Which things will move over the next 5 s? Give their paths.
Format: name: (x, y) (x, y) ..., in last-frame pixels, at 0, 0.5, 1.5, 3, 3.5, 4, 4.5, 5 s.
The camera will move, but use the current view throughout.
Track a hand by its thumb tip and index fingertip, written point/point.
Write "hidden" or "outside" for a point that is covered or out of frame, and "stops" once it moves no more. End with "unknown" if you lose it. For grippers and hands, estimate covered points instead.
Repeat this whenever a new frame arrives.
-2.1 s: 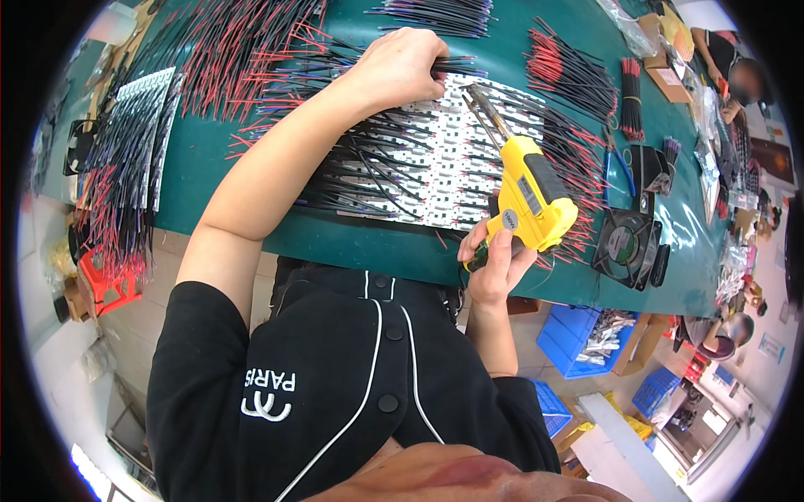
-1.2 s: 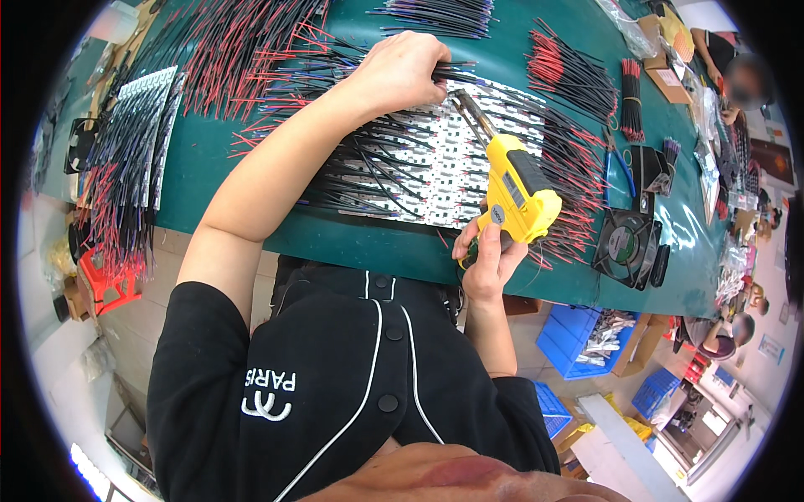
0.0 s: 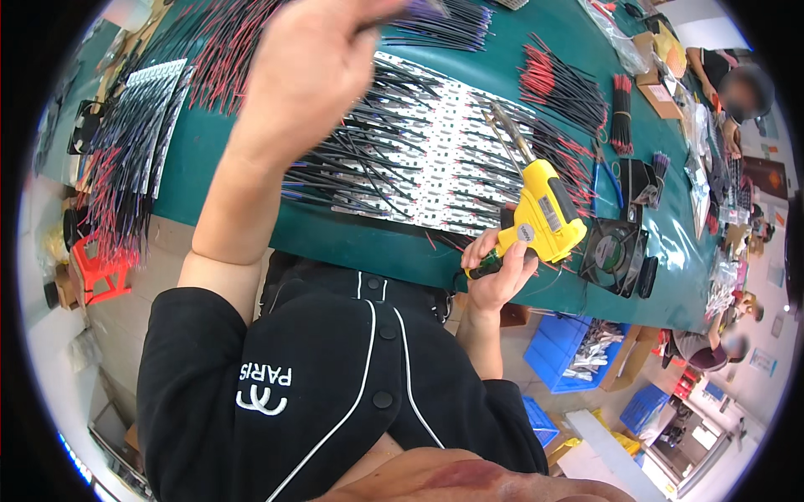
yellow soldering gun: (544, 207) (527, 205) (505, 193) (515, 212) (542, 223) (535, 223) (506, 221) (495, 216)
bunch of black wires with purple tips: (400, 11) (418, 96) (432, 91) (434, 92) (418, 63) (402, 102) (421, 104) (424, 106)
left hand: (380, 9)/outside (423, 105)/(413, 93) (421, 106)/(419, 92) (425, 103)/(425, 85) (419, 68)/(416, 64) (403, 107)/(419, 86) (422, 115)/(413, 100) (420, 120)/(413, 108)
right hand: (524, 241)/(514, 204) (507, 242)/(499, 206) (481, 235)/(480, 215) (490, 250)/(489, 217) (519, 260)/(510, 220) (514, 256)/(505, 218) (487, 259)/(478, 233) (472, 255)/(467, 233)

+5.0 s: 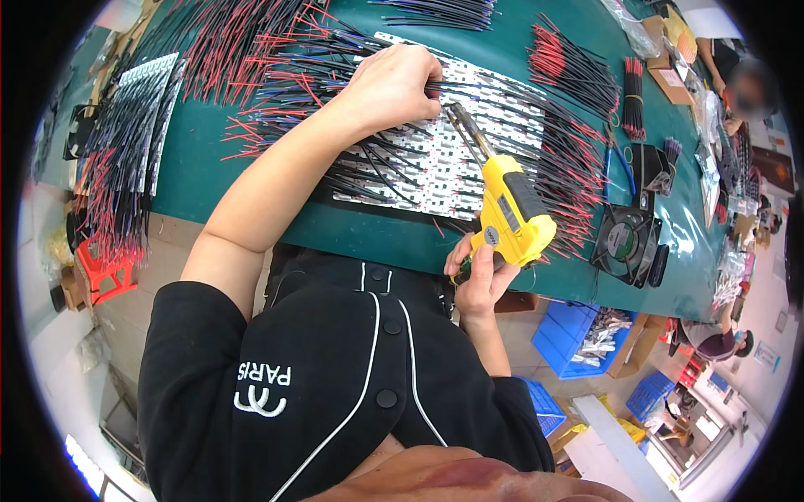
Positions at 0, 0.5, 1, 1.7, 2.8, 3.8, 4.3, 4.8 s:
yellow soldering gun: (509, 203) (513, 203) (507, 203) (521, 217) (541, 226) (520, 232) (506, 227) (506, 224)
bunch of black wires with purple tips: (435, 89) (434, 89) (435, 88) (430, 89) (433, 92) (422, 101) (431, 97) (435, 96)
left hand: (431, 103)/(424, 91) (428, 103)/(424, 91) (428, 103)/(424, 90) (429, 100)/(428, 82) (429, 102)/(426, 90) (425, 117)/(418, 101) (427, 117)/(419, 105) (428, 122)/(420, 107)
right hand: (484, 244)/(479, 220) (485, 243)/(488, 223) (477, 243)/(480, 223) (491, 254)/(486, 232) (511, 263)/(509, 220) (492, 267)/(493, 231) (477, 262)/(474, 247) (473, 260)/(479, 243)

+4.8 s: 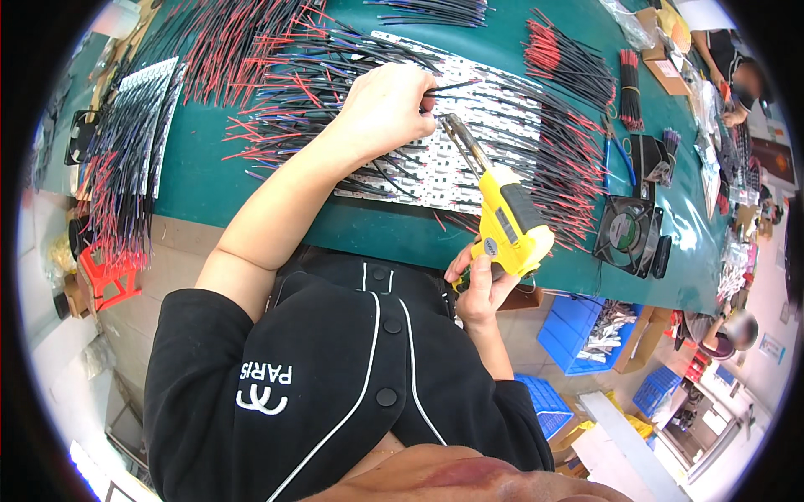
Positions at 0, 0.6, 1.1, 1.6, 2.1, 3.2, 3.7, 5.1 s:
yellow soldering gun: (506, 216) (513, 225) (506, 221) (549, 234) (556, 236) (520, 237) (507, 231) (510, 236)
bunch of black wires with purple tips: (432, 92) (428, 92) (434, 99) (431, 98) (424, 71) (425, 117) (427, 116) (431, 126)
left hand: (427, 117)/(418, 103) (422, 117)/(415, 104) (427, 119)/(422, 103) (424, 118)/(418, 100) (409, 71)/(421, 60) (424, 128)/(418, 116) (425, 129)/(420, 116) (426, 137)/(421, 123)
right hand: (475, 252)/(480, 236) (484, 262)/(484, 243) (478, 257)/(479, 239) (519, 268)/(520, 226) (529, 268)/(523, 228) (489, 273)/(493, 236) (479, 270)/(478, 252) (484, 274)/(480, 254)

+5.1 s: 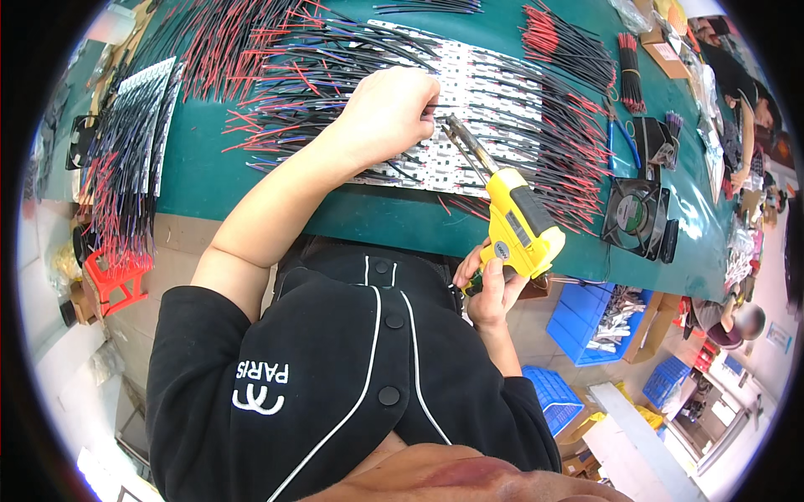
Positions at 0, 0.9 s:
yellow soldering gun: (516, 218) (550, 229)
right hand: (492, 258)/(487, 238) (522, 266)/(518, 224)

